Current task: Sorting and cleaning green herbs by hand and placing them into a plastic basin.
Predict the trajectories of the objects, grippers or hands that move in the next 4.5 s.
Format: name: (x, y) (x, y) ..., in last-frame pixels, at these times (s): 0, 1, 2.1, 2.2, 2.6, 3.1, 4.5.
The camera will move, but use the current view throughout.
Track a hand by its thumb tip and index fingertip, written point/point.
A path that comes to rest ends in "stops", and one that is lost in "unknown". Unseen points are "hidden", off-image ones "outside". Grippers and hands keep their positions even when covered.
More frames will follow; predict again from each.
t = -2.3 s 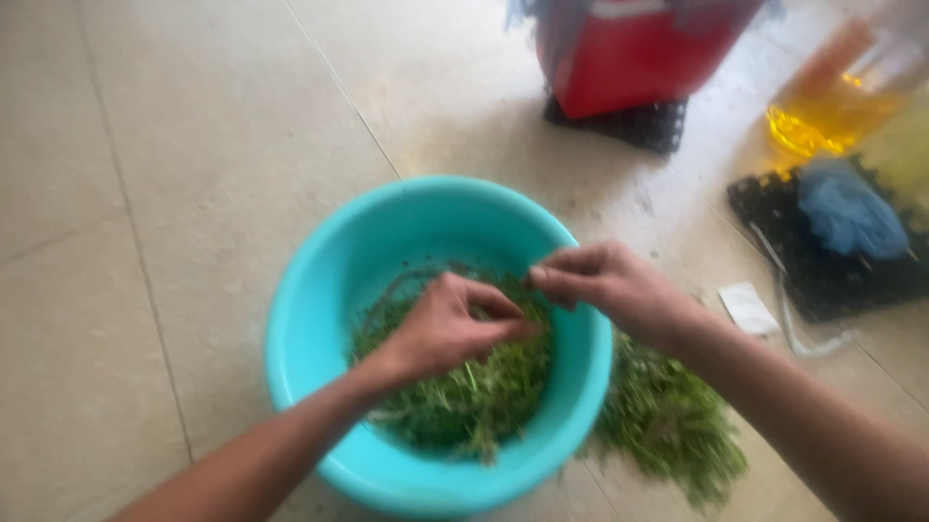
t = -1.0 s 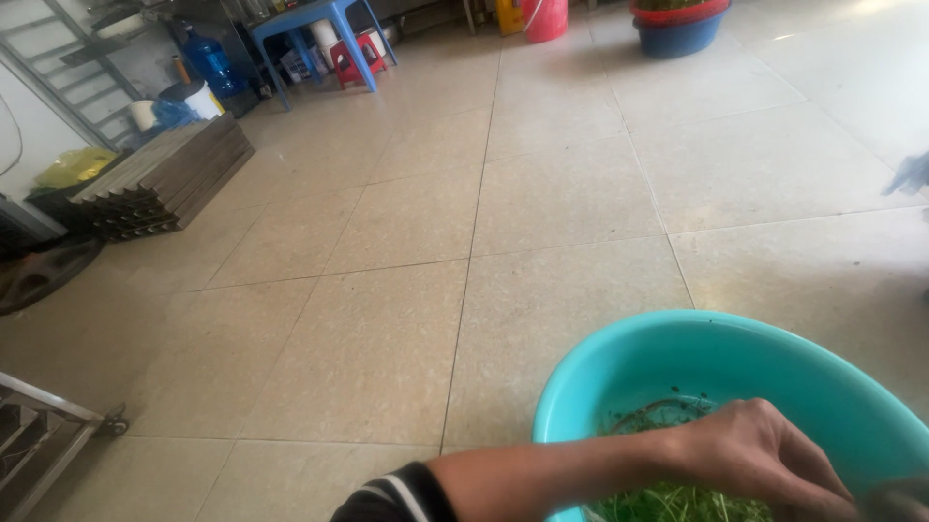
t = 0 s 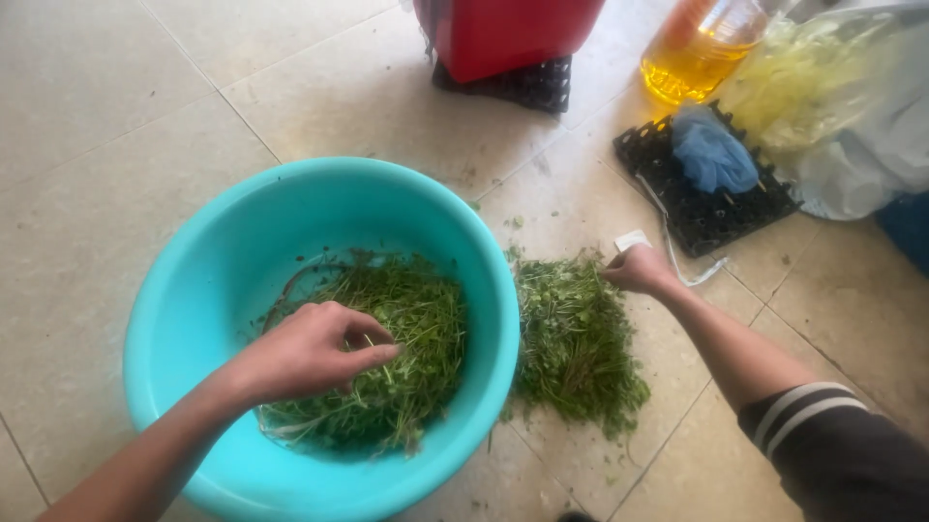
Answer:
green herb sprig: hidden (410, 296) (396, 290) (396, 285) (380, 263) (408, 283) hidden
left hand: (396, 353)/(392, 343) (409, 311)/(418, 302) (376, 323)/(381, 313) (371, 318)/(376, 306) (370, 300)/(369, 292) (396, 321)/(400, 289) (400, 330)/(395, 318)
right hand: (597, 277)/(600, 275) (421, 300)/(428, 294) (427, 282)/(423, 296) (437, 273)/(434, 294) (430, 286)/(417, 289) (409, 307)/(429, 307) (546, 254)/(538, 257)

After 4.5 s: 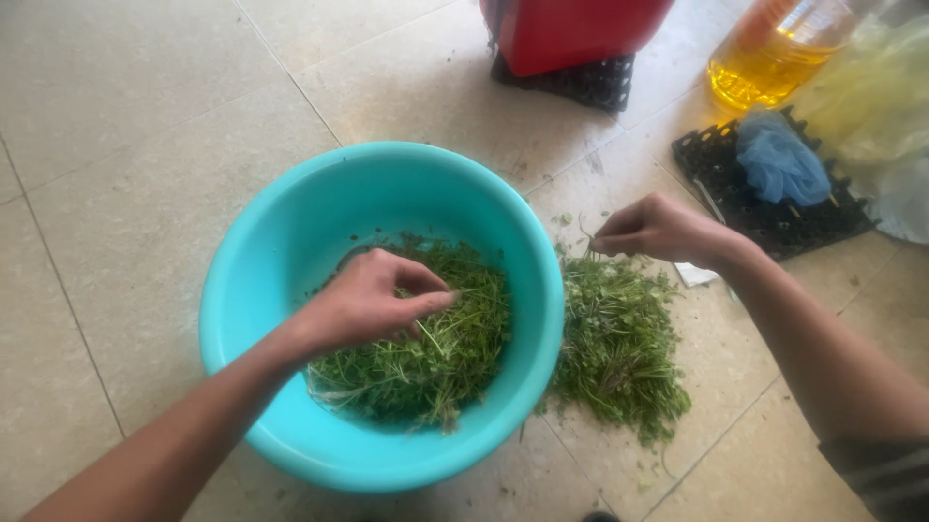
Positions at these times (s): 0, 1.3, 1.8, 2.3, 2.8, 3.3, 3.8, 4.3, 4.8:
green herb sprig: (589, 242) (462, 279) (453, 257) (456, 269) (494, 235) hidden hidden hidden hidden
left hand: (459, 304)/(452, 293) (431, 305)/(438, 297) (447, 298)/(464, 291) (440, 304)/(450, 294) (422, 309)/(413, 308) (432, 298)/(427, 307) (446, 307)/(443, 312) (487, 324)/(488, 305) (434, 355)/(410, 357)
right hand: (601, 248)/(592, 251) (484, 277)/(487, 270) (469, 271)/(465, 265) (474, 280)/(471, 268) (501, 260)/(508, 258) (600, 303)/(611, 308) (612, 298)/(611, 297) (531, 274)/(517, 270) (511, 294)/(505, 300)

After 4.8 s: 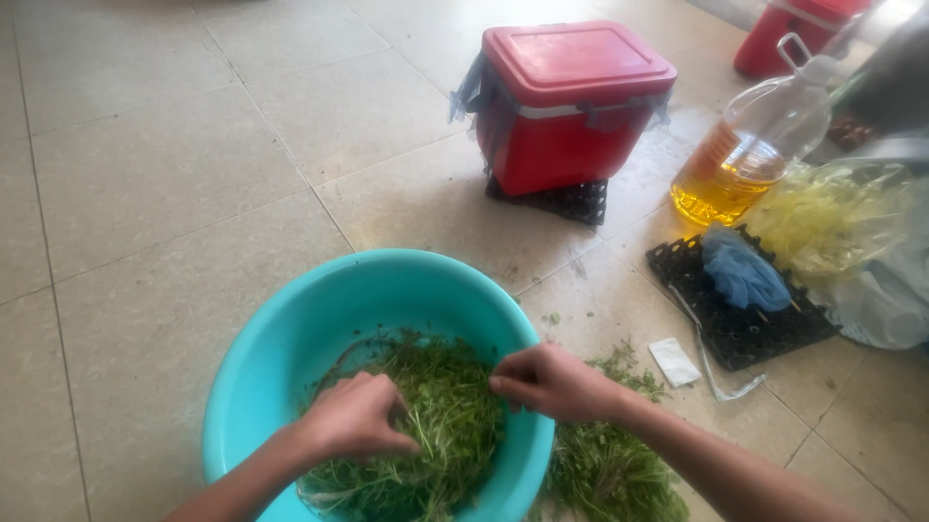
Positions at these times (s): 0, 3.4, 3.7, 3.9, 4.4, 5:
black smartphone: hidden hidden hidden (804, 393) (755, 335) (755, 335)
left hand: (424, 447)/(401, 449) (527, 368)/(520, 362) (536, 374)/(526, 364) (536, 389)/(530, 376) (421, 415)/(424, 402) (423, 416)/(433, 411)

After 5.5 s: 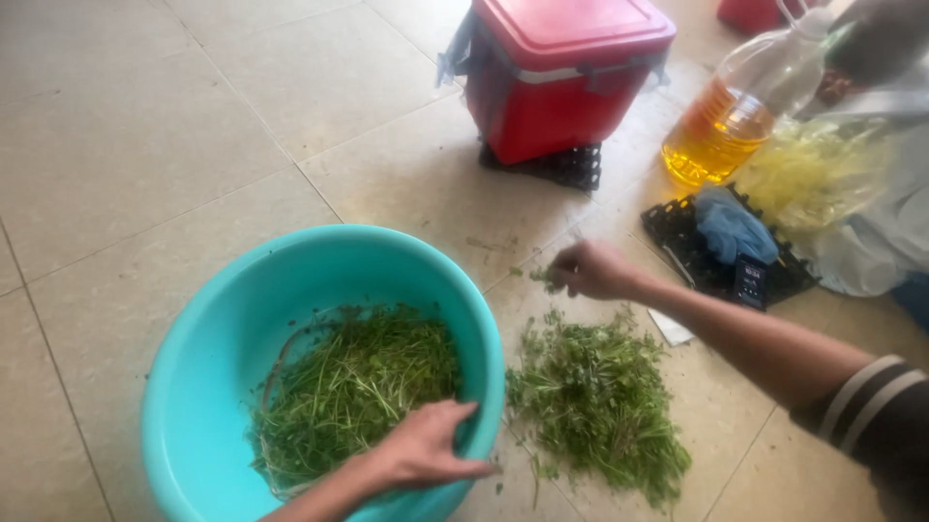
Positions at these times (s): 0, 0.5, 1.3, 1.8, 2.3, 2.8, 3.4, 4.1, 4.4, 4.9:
green herb sprig: (546, 277) (440, 284) (412, 291) (403, 316) (409, 321) (407, 331) (404, 325) (396, 352) (390, 325) hidden
left hand: (499, 463)/(487, 422) (419, 281)/(418, 242) (413, 324)/(412, 314) (418, 355)/(408, 279) (419, 354)/(417, 339) (406, 359)/(406, 342) (416, 348)/(419, 333) (395, 358)/(397, 342) (406, 358)/(412, 342) (386, 379)/(386, 375)
right hand: (550, 279)/(551, 290) (454, 275)/(449, 289) (438, 285)/(432, 283) (406, 341)/(399, 302) (407, 311)/(400, 294) (416, 321)/(420, 326) (401, 322)/(397, 319) (428, 281)/(426, 294) (399, 335)/(392, 333) (424, 294)/(431, 307)

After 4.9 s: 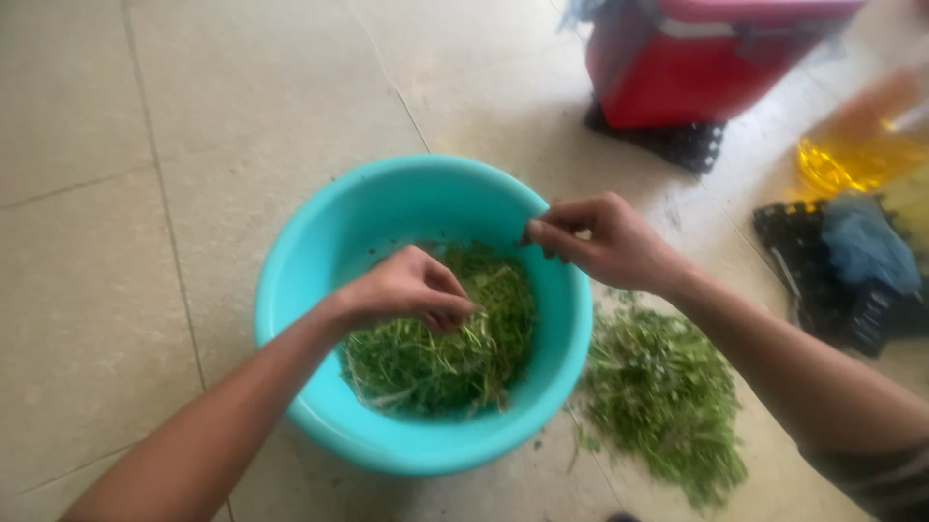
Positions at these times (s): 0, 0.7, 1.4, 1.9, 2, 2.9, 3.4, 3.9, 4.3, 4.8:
green herb sprig: hidden (629, 303) (634, 255) (519, 286) (519, 286) hidden hidden hidden hidden hidden
green herb sprig: hidden hidden hidden hidden hidden (630, 304) (518, 260) (494, 264) hidden hidden
left hand: (472, 314)/(470, 310) (488, 304)/(477, 303) (505, 301)/(500, 295) (519, 304)/(518, 304) (513, 307)/(513, 309) (493, 306)/(479, 306) (520, 292)/(519, 268) (497, 289)/(495, 288) (493, 281)/(473, 301) (498, 286)/(489, 299)
right hand: (531, 237)/(533, 253) (630, 308)/(628, 306) (628, 236)/(625, 239) (523, 276)/(526, 275) (530, 277)/(536, 278) (632, 307)/(633, 308) (523, 270)/(522, 261) (550, 231)/(549, 217) (577, 243)/(575, 242) (616, 356)/(613, 352)

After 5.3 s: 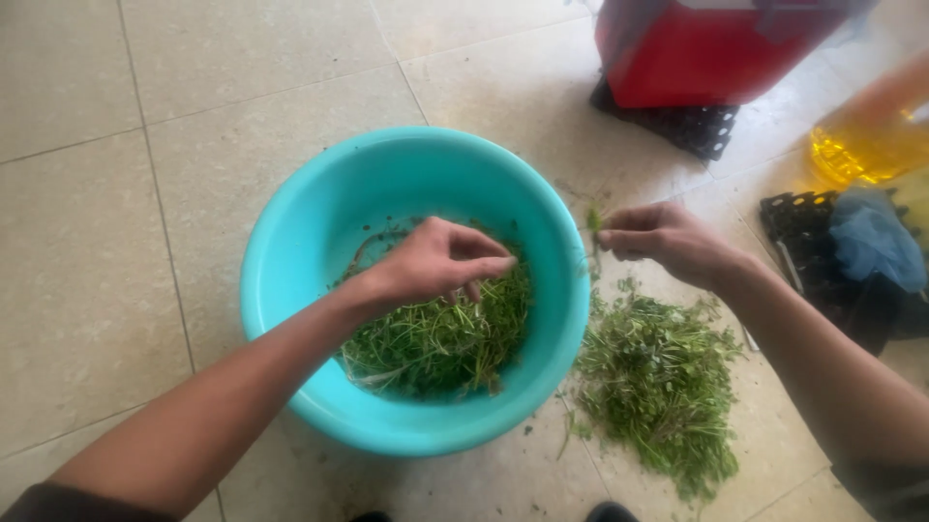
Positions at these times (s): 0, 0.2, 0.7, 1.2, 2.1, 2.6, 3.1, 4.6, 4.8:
green herb sprig: (595, 236) (526, 239) (496, 221) (475, 209) (487, 195) (509, 213) (506, 245) (463, 239) hidden
left hand: (510, 264)/(508, 258) (529, 254)/(517, 243) (496, 220)/(490, 218) (480, 194)/(463, 190) (472, 178)/(456, 178) (502, 234)/(494, 201) (493, 258)/(488, 252) (451, 266)/(449, 265) (430, 288)/(424, 285)
right hand: (599, 240)/(594, 241) (534, 261)/(534, 262) (517, 247)/(509, 253) (504, 258)/(495, 197) (499, 250)/(494, 216) (514, 212)/(516, 214) (518, 259)/(526, 255) (552, 230)/(541, 235) (564, 248)/(563, 254)

